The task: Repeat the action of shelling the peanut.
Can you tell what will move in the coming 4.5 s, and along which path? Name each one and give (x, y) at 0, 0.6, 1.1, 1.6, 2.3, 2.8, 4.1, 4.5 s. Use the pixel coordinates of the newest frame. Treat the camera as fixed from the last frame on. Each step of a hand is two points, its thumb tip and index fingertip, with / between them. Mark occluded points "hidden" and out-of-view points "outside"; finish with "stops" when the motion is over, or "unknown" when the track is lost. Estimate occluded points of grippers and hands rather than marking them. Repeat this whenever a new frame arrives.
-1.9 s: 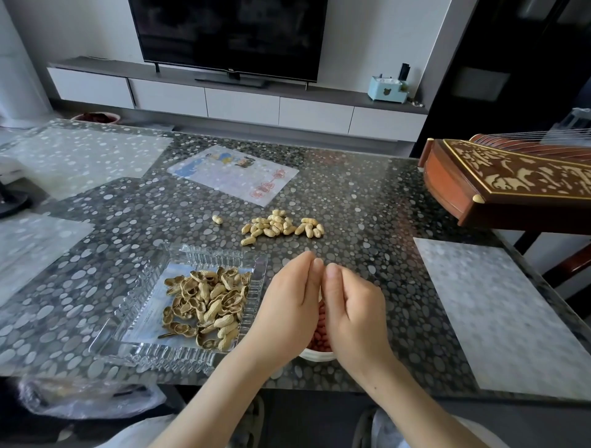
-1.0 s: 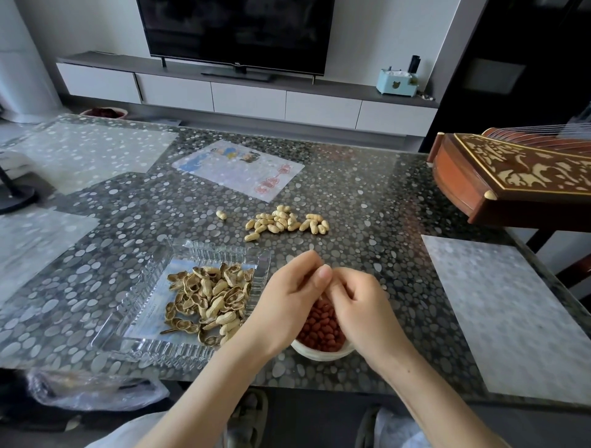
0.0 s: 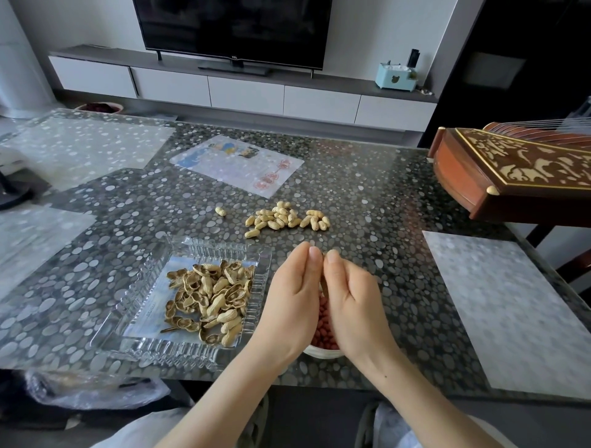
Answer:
peanut in shell: (323, 277) (345, 274) (333, 260) hidden hidden hidden hidden hidden
peanut in shell: hidden (298, 255) (298, 255) (298, 255) (293, 245) (321, 266) (345, 266) (344, 278)
left hand: (317, 244)/(318, 276) (326, 255)/(319, 285) (265, 244)/(259, 272) (197, 225)/(180, 266) (250, 222)/(247, 254) (317, 252)/(303, 282) (327, 255)/(320, 287) (316, 264)/(303, 289)
right hand: (332, 246)/(316, 286) (347, 261)/(355, 304) (333, 258)/(326, 272) (287, 245)/(273, 225) (290, 247)/(281, 246) (312, 271)/(310, 293) (352, 259)/(354, 290) (348, 262)/(349, 292)

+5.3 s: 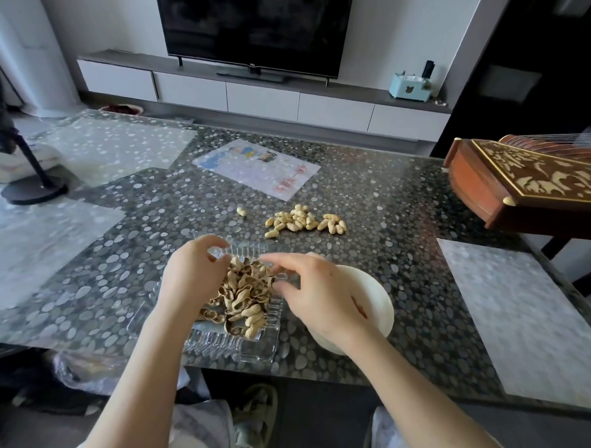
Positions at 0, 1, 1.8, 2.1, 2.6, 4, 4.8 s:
peanut in shell: (343, 225) (342, 221) (349, 269) (359, 271) (358, 261) (367, 268) (355, 259)
left hand: (226, 248)/(229, 241) (240, 223)/(242, 221) (351, 256)/(340, 285) (365, 259)/(350, 286) (351, 267)/(350, 278) (366, 261)/(368, 288) (284, 249)/(278, 269)
right hand: (275, 276)/(260, 251) (336, 225)/(346, 226) (344, 275)/(342, 264) (363, 260)/(351, 286) (352, 262)/(347, 266) (372, 255)/(357, 290) (358, 252)/(356, 285)

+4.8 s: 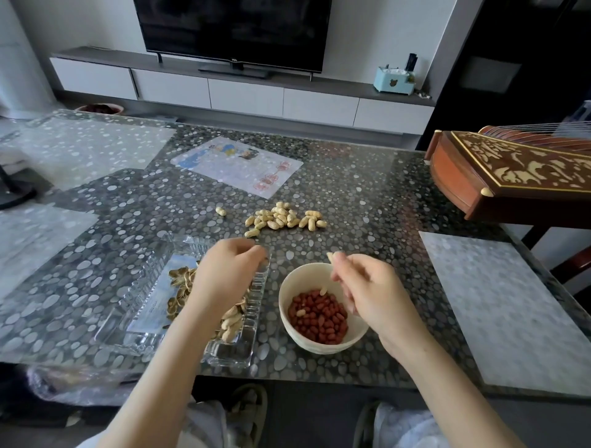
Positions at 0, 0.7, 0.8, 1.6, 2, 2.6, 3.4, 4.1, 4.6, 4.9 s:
peanut in shell: (321, 224) (321, 223) (321, 223) (295, 256) (327, 258) (330, 268) (326, 267) (337, 266) (362, 255) (340, 262)
left hand: (260, 249)/(254, 270) (201, 220)/(205, 225) (199, 215)/(202, 219) (288, 242)/(288, 271) (322, 262)/(332, 274) (328, 250)/(333, 282) (327, 258)/(341, 280) (337, 279)/(346, 286) (315, 286)/(321, 273) (263, 256)/(264, 250)
right hand: (333, 250)/(332, 283) (321, 226)/(312, 234) (330, 222)/(327, 219) (286, 267)/(292, 254) (317, 260)/(307, 259) (336, 256)/(322, 273) (330, 260)/(316, 282) (340, 257)/(316, 265) (362, 247)/(343, 250) (340, 249)/(326, 257)

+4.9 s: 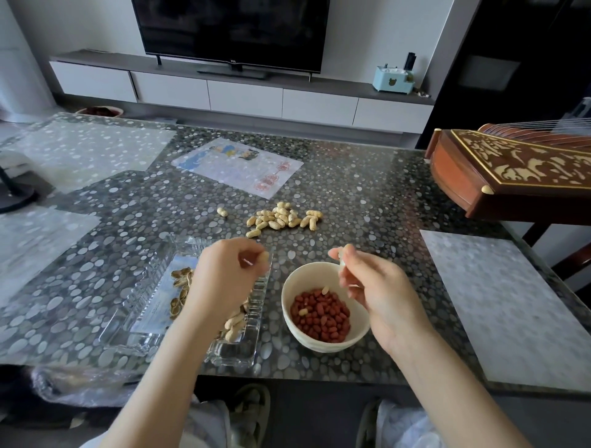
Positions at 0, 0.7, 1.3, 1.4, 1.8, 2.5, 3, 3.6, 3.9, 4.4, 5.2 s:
peanut in shell: (253, 234) (253, 234) (248, 221) (241, 220) (285, 248) (324, 251) (325, 255) (324, 253) hidden hidden (345, 266)
left hand: (266, 256)/(267, 250) (201, 228)/(206, 227) (202, 216)/(209, 218) (211, 214)/(218, 228) (277, 250)/(286, 264) (320, 258)/(322, 246) (325, 249)/(328, 261) (330, 243)/(332, 261) (338, 234)/(341, 267) (345, 244)/(355, 272) (334, 253)/(338, 282)
right hand: (343, 248)/(329, 257) (282, 224)/(274, 219) (247, 215)/(247, 219) (242, 214)/(236, 217) (279, 257)/(280, 241) (332, 242)/(322, 263) (321, 257)/(320, 273) (323, 245)/(315, 274) (343, 241)/(332, 271) (349, 247)/(330, 279) (350, 254)/(368, 284)

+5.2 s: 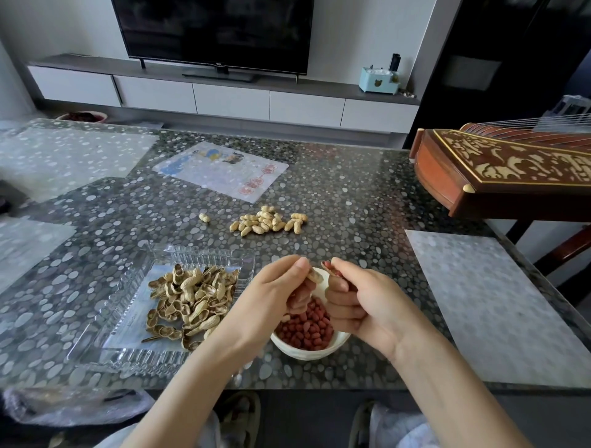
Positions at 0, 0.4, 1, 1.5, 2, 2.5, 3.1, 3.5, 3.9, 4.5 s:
peanut in shell: (323, 271) (320, 284) (241, 274) hidden hidden hidden hidden hidden hidden hidden
peanut in shell: (297, 227) (297, 227) (297, 227) (296, 226) (299, 225) (296, 256) (303, 264) (308, 268) (312, 273) (318, 273)
left hand: (311, 258)/(315, 288) (308, 259)/(296, 290) (194, 256)/(185, 282) (174, 211)/(174, 242) (178, 201)/(181, 229) (277, 231)/(279, 264) (308, 246)/(307, 281) (306, 252)/(307, 284) (303, 256)/(303, 285) (295, 254)/(287, 285)
right hand: (330, 258)/(346, 289) (319, 271)/(336, 305) (238, 274)/(241, 274) (301, 222)/(302, 227) (296, 226)/(301, 233) (300, 254)/(278, 266) (307, 259)/(292, 284) (313, 254)/(305, 293) (320, 254)/(304, 289) (322, 262)/(326, 302)

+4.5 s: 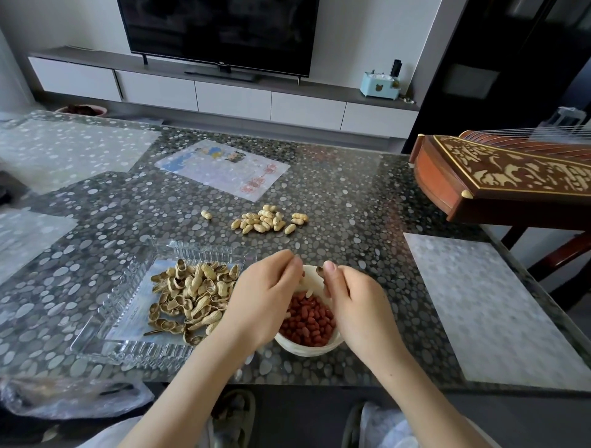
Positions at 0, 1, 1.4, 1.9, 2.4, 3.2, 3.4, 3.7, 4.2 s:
peanut in shell: (320, 272) (221, 286) hidden hidden hidden hidden hidden hidden hidden
peanut in shell: (260, 228) (260, 228) (260, 228) (257, 225) (267, 256) (293, 256) (299, 255) (307, 255) (346, 254)
left hand: (299, 252)/(290, 282) (182, 241)/(166, 277) (167, 218)/(160, 248) (173, 211)/(168, 240) (264, 246)/(261, 269) (311, 239)/(322, 265) (308, 237)/(310, 269) (300, 241)/(304, 272) (314, 256)/(295, 282)
right hand: (325, 260)/(328, 299) (223, 287)/(213, 272) (264, 223)/(264, 220) (254, 219)/(261, 220) (255, 269)/(258, 274) (308, 248)/(291, 277) (311, 248)/(294, 282) (315, 245)/(313, 288) (347, 243)/(357, 279)

